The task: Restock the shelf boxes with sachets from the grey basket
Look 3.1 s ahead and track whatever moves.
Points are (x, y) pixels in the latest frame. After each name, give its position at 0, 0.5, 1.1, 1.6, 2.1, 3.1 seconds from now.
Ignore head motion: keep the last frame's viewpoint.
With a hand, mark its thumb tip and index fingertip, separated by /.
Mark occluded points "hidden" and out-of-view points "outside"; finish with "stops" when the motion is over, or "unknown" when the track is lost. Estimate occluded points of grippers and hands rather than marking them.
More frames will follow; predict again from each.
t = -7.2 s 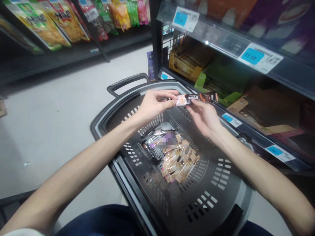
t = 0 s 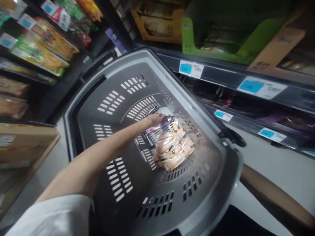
black and orange sachet: (165, 121) (158, 119) (120, 96) (104, 81) (106, 87) (114, 86)
left hand: (162, 124)/(164, 119) (154, 124)/(155, 121) (129, 99)/(130, 103) (108, 96)/(119, 96) (112, 98)/(112, 101) (125, 112)/(136, 102)

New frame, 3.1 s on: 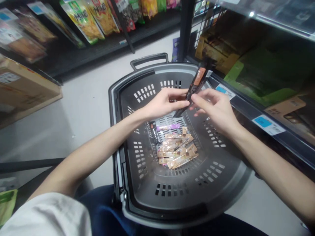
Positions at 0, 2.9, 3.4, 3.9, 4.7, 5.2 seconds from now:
black and orange sachet: (155, 133) (156, 137) (156, 138) (167, 112) (202, 93) (217, 91)
left hand: (193, 106)/(193, 101) (157, 143)/(160, 139) (155, 144)/(158, 140) (180, 117)/(175, 117) (212, 79)/(208, 85) (206, 95)/(206, 83)
right hand: (190, 96)/(194, 101) (214, 105)/(212, 111) unknown

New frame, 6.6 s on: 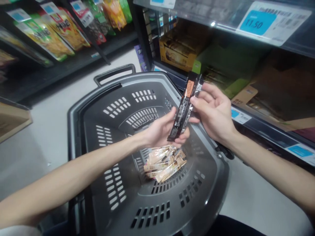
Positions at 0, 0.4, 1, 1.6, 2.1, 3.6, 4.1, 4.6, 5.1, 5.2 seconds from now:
black and orange sachet: (186, 107) (187, 106) (194, 107) (197, 104) (232, 135) hidden hidden hidden hidden hidden
black and magenta sachet: (146, 123) (146, 123) (146, 123) (146, 123) (146, 123) hidden (156, 129) (139, 88) (153, 77) (152, 78)
left hand: (180, 109)/(199, 123) (178, 108)/(199, 124) (188, 120)/(189, 120) (188, 116)/(185, 116) (147, 77)/(161, 93) unknown
right hand: (191, 98)/(200, 87) (192, 98)/(203, 90) (199, 93)/(197, 86) (181, 107)/(185, 105) (235, 136)/(234, 137) (206, 143)/(202, 143) (229, 126)/(227, 123) (140, 109)/(149, 100) (143, 102)/(158, 104) (144, 103)/(158, 104)

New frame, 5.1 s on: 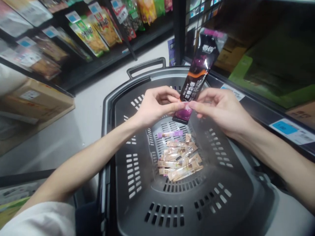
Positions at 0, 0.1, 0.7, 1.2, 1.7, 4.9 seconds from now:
black and magenta sachet: (198, 76) (196, 77) (197, 83) (208, 81) (204, 87) hidden
left hand: (187, 106)/(179, 100) (187, 107)/(178, 101) (188, 111)/(179, 104) (192, 118)/(190, 101) (190, 113)/(198, 111) (171, 142)/(171, 140)
right hand: (183, 105)/(197, 107) (183, 106)/(195, 108) (190, 96)/(194, 101) (193, 92)/(205, 95) (194, 93)/(210, 93) unknown

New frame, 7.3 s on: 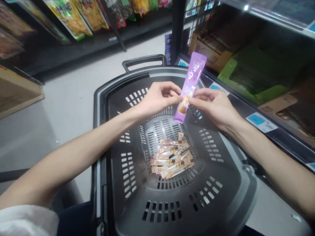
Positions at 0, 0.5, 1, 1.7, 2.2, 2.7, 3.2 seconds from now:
lilac milk tea sachet: (190, 88) (190, 91) (188, 94) (191, 95) (189, 88) (193, 90) (199, 89)
left hand: (184, 100)/(182, 97) (186, 100)/(184, 100) (183, 99)/(182, 101) (191, 106)/(182, 102) (189, 102)/(177, 99) (194, 103)/(192, 102) (182, 79)/(176, 83)
right hand: (186, 101)/(190, 96) (188, 103)/(191, 98) (188, 101)/(189, 99) (190, 99)/(199, 102) (189, 102)/(191, 98) (187, 101)/(195, 96) (194, 94)/(195, 94)

